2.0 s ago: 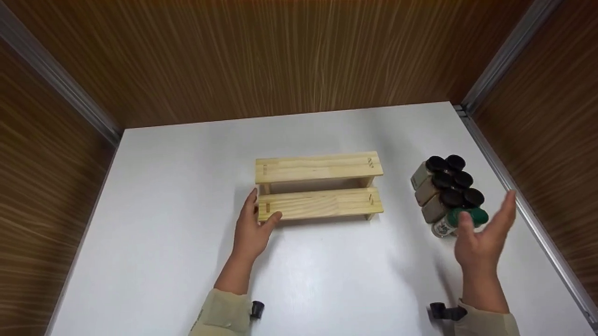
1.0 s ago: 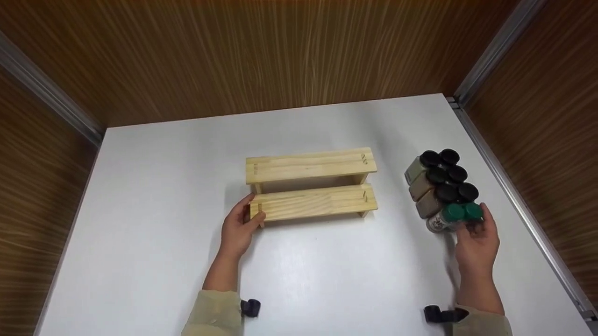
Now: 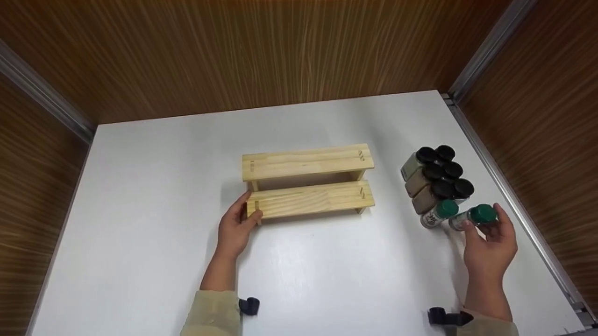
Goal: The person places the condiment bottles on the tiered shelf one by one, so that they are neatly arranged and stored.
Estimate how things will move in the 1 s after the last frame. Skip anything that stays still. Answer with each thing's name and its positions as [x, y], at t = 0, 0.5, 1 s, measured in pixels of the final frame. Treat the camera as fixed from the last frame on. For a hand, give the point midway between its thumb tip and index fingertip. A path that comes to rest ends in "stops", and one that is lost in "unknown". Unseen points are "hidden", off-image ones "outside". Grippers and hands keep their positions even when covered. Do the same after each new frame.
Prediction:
small green-capped spice bottle: [472, 218] [488, 203] [465, 179]
right hand: [484, 209] [500, 193] [478, 169]

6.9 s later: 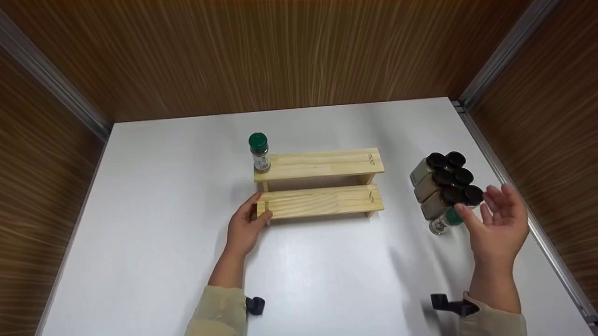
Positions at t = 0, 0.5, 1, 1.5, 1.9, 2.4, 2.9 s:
small green-capped spice bottle: [445, 222] [445, 222] [448, 220] [449, 220] [448, 223] [448, 215] [420, 196]
right hand: [483, 192] [465, 212] [456, 214] [451, 214] [453, 216] [455, 208] [429, 190]

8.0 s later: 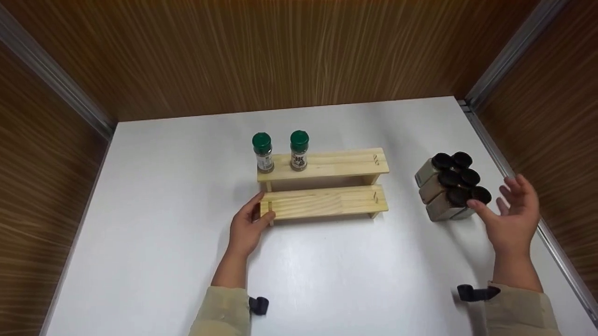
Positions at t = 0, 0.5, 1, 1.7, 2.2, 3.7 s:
black-capped jar of green herbs: [472, 201] [472, 201] [472, 204] [472, 210] [471, 215] [443, 185]
right hand: [496, 185] [476, 199] [468, 202] [475, 205] [473, 210] [448, 180]

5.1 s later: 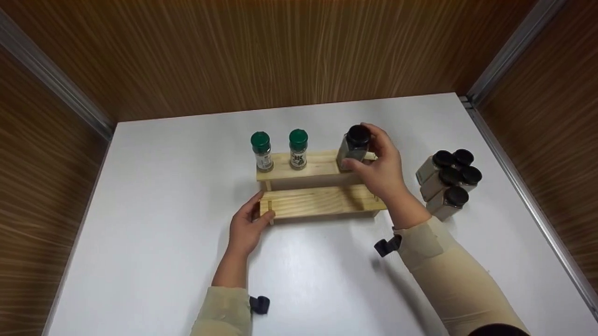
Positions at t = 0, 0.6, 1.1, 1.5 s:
black-capped jar of green herbs: [353, 148] [341, 147] stops
right hand: [357, 141] [344, 139] [345, 141] [368, 152]

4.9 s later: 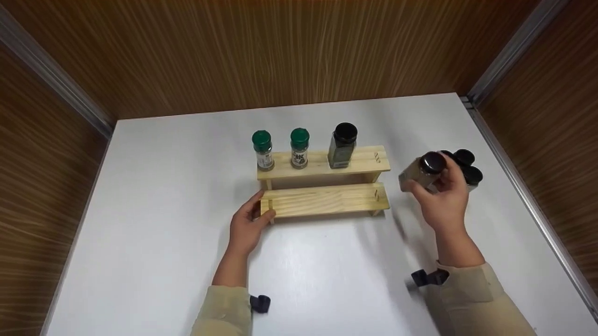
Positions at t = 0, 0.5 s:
black-capped jar of brown spice: [420, 173] [401, 149]
right hand: [425, 165] [407, 144]

